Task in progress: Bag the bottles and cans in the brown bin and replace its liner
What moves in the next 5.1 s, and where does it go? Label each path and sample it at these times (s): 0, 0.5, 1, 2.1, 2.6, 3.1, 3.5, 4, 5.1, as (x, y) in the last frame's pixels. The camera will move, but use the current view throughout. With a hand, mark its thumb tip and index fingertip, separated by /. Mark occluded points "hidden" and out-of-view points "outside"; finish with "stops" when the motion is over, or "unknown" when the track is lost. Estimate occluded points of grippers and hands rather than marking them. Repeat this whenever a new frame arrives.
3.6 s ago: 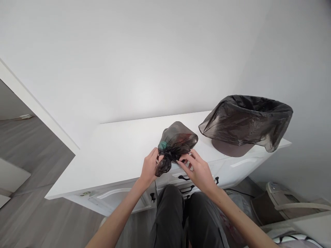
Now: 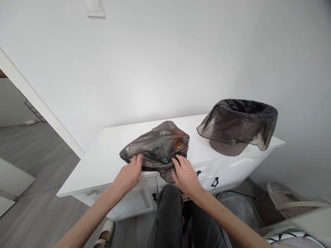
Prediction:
loose translucent black trash bag: (158, 148) (164, 141) (167, 139) (165, 148) (160, 148) (160, 150) (161, 147) (163, 147) (161, 148)
clear bottle with teal cap: hidden (167, 151) (165, 150) (122, 144) (109, 130) (116, 127) stops
clear bottle with teal cap: hidden hidden hidden hidden hidden hidden hidden (151, 145) (96, 138)
left hand: (139, 166)/(144, 155) (157, 148)/(153, 136) (165, 159)/(160, 144) (100, 153)/(98, 143) (107, 117)/(102, 121) (119, 126)/(117, 125) (147, 157)/(149, 151) (148, 151)/(142, 149) (87, 128)/(74, 138)
right hand: (175, 169)/(170, 160) (176, 154)/(176, 144) (182, 141)/(181, 138) (179, 141)/(179, 144) (180, 142)/(181, 148) (180, 143)/(180, 149) (180, 141)/(179, 147) (179, 139)/(179, 146) (179, 142)/(179, 148)

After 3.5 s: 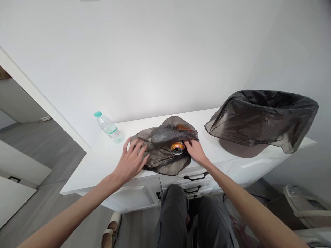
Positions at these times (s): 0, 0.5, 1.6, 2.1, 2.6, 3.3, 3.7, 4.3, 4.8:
loose translucent black trash bag: (163, 146) (166, 145) (163, 147) (164, 146) (166, 144) (170, 141) (164, 147) stops
clear bottle with teal cap: hidden (153, 143) (90, 139) (99, 135) stops
orange soda can: (177, 147) (177, 147) (177, 147) (177, 147) (177, 147) (165, 147) (98, 169) (91, 156) (94, 151)
left hand: (148, 158)/(151, 151) (150, 150)/(144, 147) (83, 127)/(69, 138) (91, 124)/(77, 136) (158, 159)/(156, 153) (169, 153)/(168, 137) (103, 166)/(87, 158) (100, 149)/(80, 149) (107, 151)/(84, 145)

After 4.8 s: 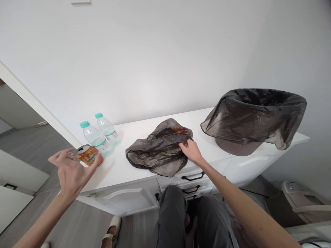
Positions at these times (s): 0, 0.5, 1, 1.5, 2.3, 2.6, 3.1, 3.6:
loose translucent black trash bag: (160, 148) (164, 145) (169, 144) (165, 154) (162, 158) stops
orange soda can: hidden hidden (188, 132) (176, 138) (74, 180) (55, 189) (57, 188) (52, 186)
left hand: (102, 155)/(78, 149) (177, 147)/(183, 137) (179, 136)/(190, 127) (173, 145)/(181, 134) (67, 174)/(80, 170) (49, 188)/(64, 178) (53, 188)/(71, 178) (41, 188)/(71, 171)
right hand: (180, 144)/(182, 149) (183, 141)/(184, 141) (188, 138)/(192, 131) (188, 140)/(189, 134) (186, 144)/(187, 140) stops

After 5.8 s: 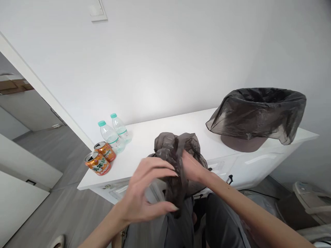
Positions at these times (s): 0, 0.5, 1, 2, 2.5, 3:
loose translucent black trash bag: hidden (177, 178) (177, 163) (162, 155) (163, 155) (160, 155)
left hand: (168, 184)/(165, 168) (156, 153)/(160, 157) (131, 144)/(131, 143) (144, 162)/(144, 150) (150, 159)/(150, 149) (139, 182)/(138, 158)

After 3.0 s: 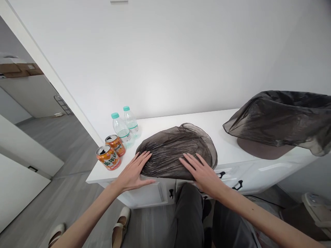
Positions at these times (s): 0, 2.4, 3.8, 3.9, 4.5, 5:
loose translucent black trash bag: (176, 152) (188, 145) (182, 151) (182, 150) (185, 149) (208, 128)
left hand: (153, 179)/(153, 154) (188, 170)/(193, 150) (183, 155)/(182, 144) (182, 155)/(181, 144) (166, 153)/(164, 142) (165, 153)/(161, 144)
right hand: (194, 178)/(178, 160) (190, 142)/(191, 127) (185, 147)/(179, 141) (185, 147)/(179, 141) (175, 159)/(172, 148) (199, 132)/(198, 127)

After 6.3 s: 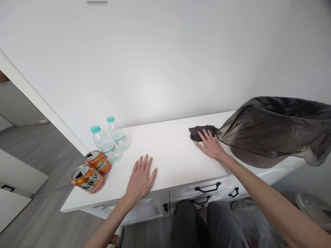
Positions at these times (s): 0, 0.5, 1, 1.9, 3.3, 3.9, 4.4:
brown bin with black liner: (274, 131) (274, 131) (235, 133) (168, 136) stops
left hand: (156, 171)/(153, 158) (155, 171)/(152, 159) (153, 171)/(151, 160) (154, 172)/(145, 159) (153, 169)/(152, 167) (152, 171)/(152, 167) (152, 172)/(152, 162)
right hand: (197, 142)/(200, 132) (206, 150)/(201, 131) unknown

